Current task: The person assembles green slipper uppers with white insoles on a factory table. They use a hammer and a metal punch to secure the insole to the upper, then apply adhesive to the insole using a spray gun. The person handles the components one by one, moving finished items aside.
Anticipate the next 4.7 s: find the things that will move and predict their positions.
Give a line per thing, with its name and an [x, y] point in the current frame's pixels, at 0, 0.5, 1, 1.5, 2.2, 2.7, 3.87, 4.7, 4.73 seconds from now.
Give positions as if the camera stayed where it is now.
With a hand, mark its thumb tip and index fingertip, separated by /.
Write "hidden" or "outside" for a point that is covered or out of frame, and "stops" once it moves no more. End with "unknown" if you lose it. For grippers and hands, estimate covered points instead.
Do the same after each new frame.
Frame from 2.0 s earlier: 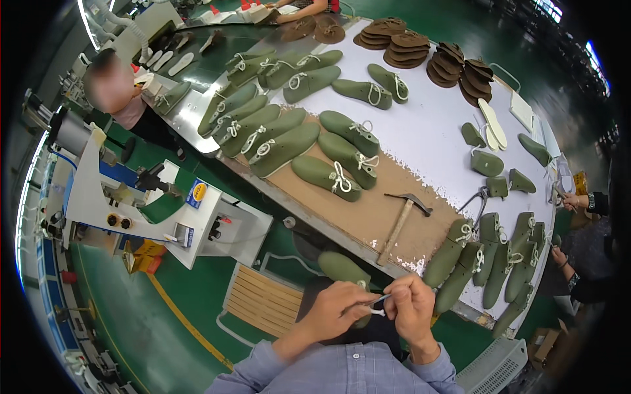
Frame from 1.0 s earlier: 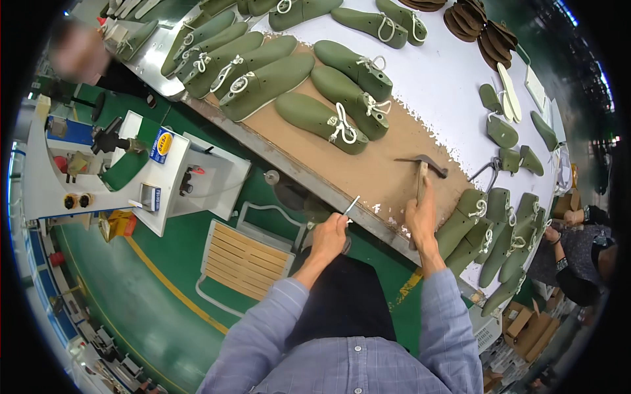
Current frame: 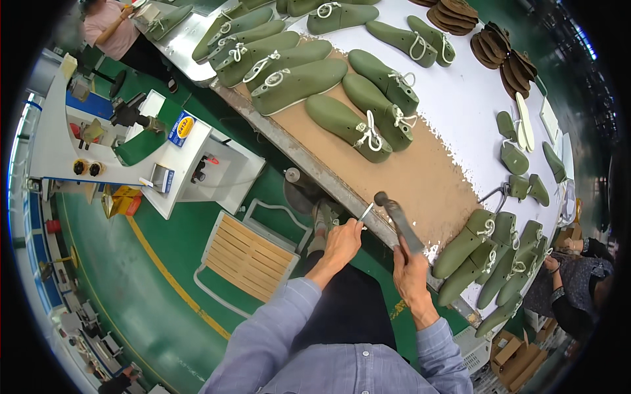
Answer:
hammer with wooden handle: [401, 225] [379, 231] [433, 202] stops
green two-part shoe last with cord: [330, 219] [330, 220] [342, 239] [418, 215] [454, 207] [404, 197] [374, 196] stops
left hand: [362, 222]/[355, 228] [363, 224]/[357, 232] [378, 248]/[370, 250] [405, 227]/[394, 188] [452, 230]/[459, 195] [418, 216]/[417, 189] [410, 215]/[418, 186] [416, 218]/[419, 197] [416, 219]/[419, 198]
right hand: [393, 249]/[394, 242] [387, 256]/[386, 240] [384, 244]/[373, 243] [547, 186]/[500, 177] [557, 188]/[537, 177] [505, 187]/[494, 182] [427, 213]/[425, 193] [433, 216]/[433, 215] [432, 217]/[433, 215]

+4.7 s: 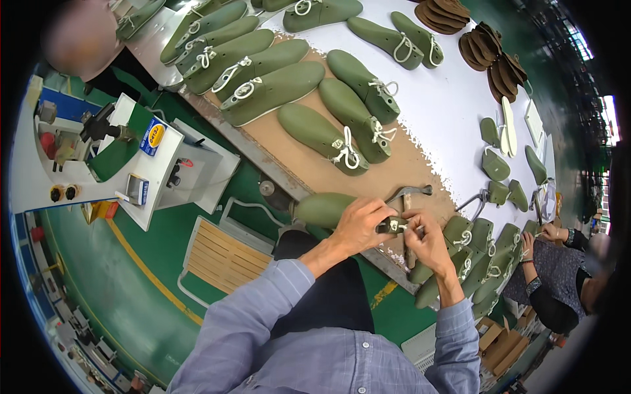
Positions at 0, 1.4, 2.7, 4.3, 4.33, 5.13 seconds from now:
left hand: [391, 233]/[394, 214] [360, 233]/[377, 203] [364, 231]/[377, 208] [377, 226]/[381, 205] [378, 226]/[381, 205] [374, 219]/[379, 200]
right hand: [407, 232]/[408, 229] [411, 201]/[407, 207] [385, 204]/[390, 213] [389, 227]/[393, 225] [390, 228]/[394, 226] [389, 212]/[396, 200]

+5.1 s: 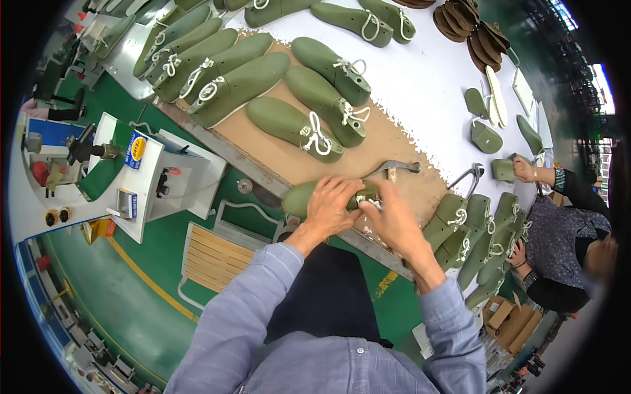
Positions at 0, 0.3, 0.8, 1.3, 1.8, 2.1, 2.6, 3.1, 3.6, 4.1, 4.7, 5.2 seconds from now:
hammer with wooden handle: [392, 177] [399, 181] [431, 215] [468, 232] [435, 228] [422, 221] [407, 211] [439, 225] [436, 231] [426, 232] [401, 225] [420, 226]
green two-part shoe last with cord: [330, 198] [339, 195] [336, 195] [340, 193] [340, 192] [343, 199] [341, 203] [341, 193] [339, 194] [344, 210] [338, 214] [343, 218]
left hand: [358, 206]/[361, 185] [362, 204]/[362, 182] [357, 203]/[356, 180] [362, 202]/[358, 179] [330, 209]/[353, 181] [331, 204]/[350, 186] [329, 209]/[352, 193] [361, 208]/[360, 185] [360, 208]/[360, 188] [344, 230]/[364, 224] [350, 236]/[368, 230] [349, 241]/[365, 234]
right hand: [372, 197]/[379, 184] [394, 209]/[405, 190] [425, 251]/[436, 227] [425, 259]/[440, 238] [424, 258]/[437, 236] [408, 251]/[425, 227] [403, 245]/[412, 219] [427, 259]/[440, 235] [412, 264]/[430, 244] [412, 266]/[431, 243] [395, 258]/[401, 233] [408, 259]/[422, 233]

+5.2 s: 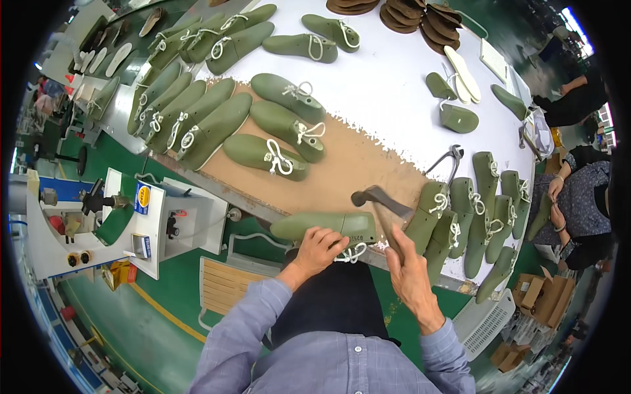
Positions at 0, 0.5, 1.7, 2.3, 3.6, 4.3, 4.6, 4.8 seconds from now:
hammer with wooden handle: [385, 219] [407, 185] stops
green two-part shoe last with cord: [324, 228] [331, 224] [305, 77] stops
green two-part shoe last with cord: [454, 110] [454, 110] [407, 124] [356, 141] [346, 223] [340, 221] stops
left hand: [335, 248]/[347, 239] [348, 240]/[355, 218] [368, 122]/[362, 95] [359, 207]/[365, 166] [368, 235]/[366, 212] [349, 234]/[351, 203] stops
right hand: [385, 253]/[394, 225] [402, 215]/[410, 197] [378, 112]/[383, 110] [403, 159]/[393, 148] [429, 231]/[433, 218] [381, 221]/[396, 219] [382, 218]/[396, 217] [378, 217]/[391, 215]

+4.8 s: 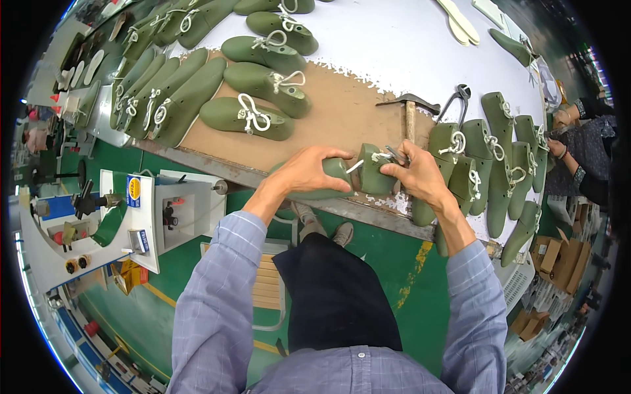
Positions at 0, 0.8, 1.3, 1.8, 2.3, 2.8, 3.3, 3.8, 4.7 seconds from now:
hammer with wooden handle: [410, 122] [410, 122] [410, 122] [410, 122] [410, 122] [410, 122] [410, 122] [425, 113] [412, 175]
green two-part shoe last with cord: [337, 175] [331, 179] [323, 181] [331, 179] [331, 177] [323, 177] [322, 180] [332, 173] [327, 176]
left hand: [346, 191]/[348, 157] [348, 194]/[354, 163] [356, 191]/[354, 169] [356, 191]/[353, 167] [357, 189]/[353, 166] [357, 189]/[352, 166] [351, 186]/[350, 166] [354, 179]/[344, 156] [353, 181]/[343, 159]
right hand: [382, 168]/[398, 165] [366, 186]/[378, 177] [364, 178]/[367, 173] [399, 177]/[401, 168] [389, 179]/[380, 170] [364, 183]/[359, 164] [339, 184]/[350, 140] [426, 138]/[428, 112] [411, 208]/[421, 177]

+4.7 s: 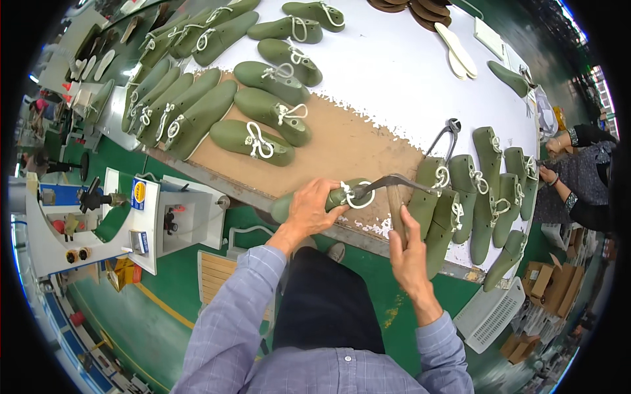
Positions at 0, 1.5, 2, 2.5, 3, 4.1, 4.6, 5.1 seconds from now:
hammer with wooden handle: [396, 205] [418, 91] stops
green two-part shoe last with cord: [320, 200] [355, 66] stops
green shoe last with cord: [424, 197] [376, 157] [395, 139] [387, 133] stops
green shoe last with cord: [442, 231] [439, 226] [404, 190] [404, 190] [404, 190] [404, 190] [404, 190] hidden
green shoe last with cord: [463, 194] [463, 194] [463, 194] [435, 199] [434, 207] stops
green shoe last with cord: [483, 229] [483, 229] [483, 229] [457, 229] [452, 230] stops
green shoe last with cord: [506, 260] [506, 260] [512, 252] [492, 207] [488, 180] stops
stack of white insoles: [456, 49] [456, 49] [456, 49] [456, 49] [455, 45] [390, 134] [357, 126] [409, 109]
single white insole: [456, 66] [456, 66] [456, 66] [456, 66] [456, 66] [456, 66] [436, 58] [454, 112]
left hand: [344, 207]/[336, 187] [394, 165]/[410, 150] [421, 167]/[434, 149] [472, 214]/[478, 200] [421, 135]/[414, 123] [381, 111]/[396, 122] [335, 118]/[355, 120] [408, 98]/[422, 99]
right hand: [394, 235]/[405, 207] [423, 224]/[448, 223] [505, 253]/[512, 260] [484, 203]/[495, 200] [460, 64]/[473, 59] [439, 76]/[443, 55] [449, 74]/[445, 66] [462, 122]/[450, 102]

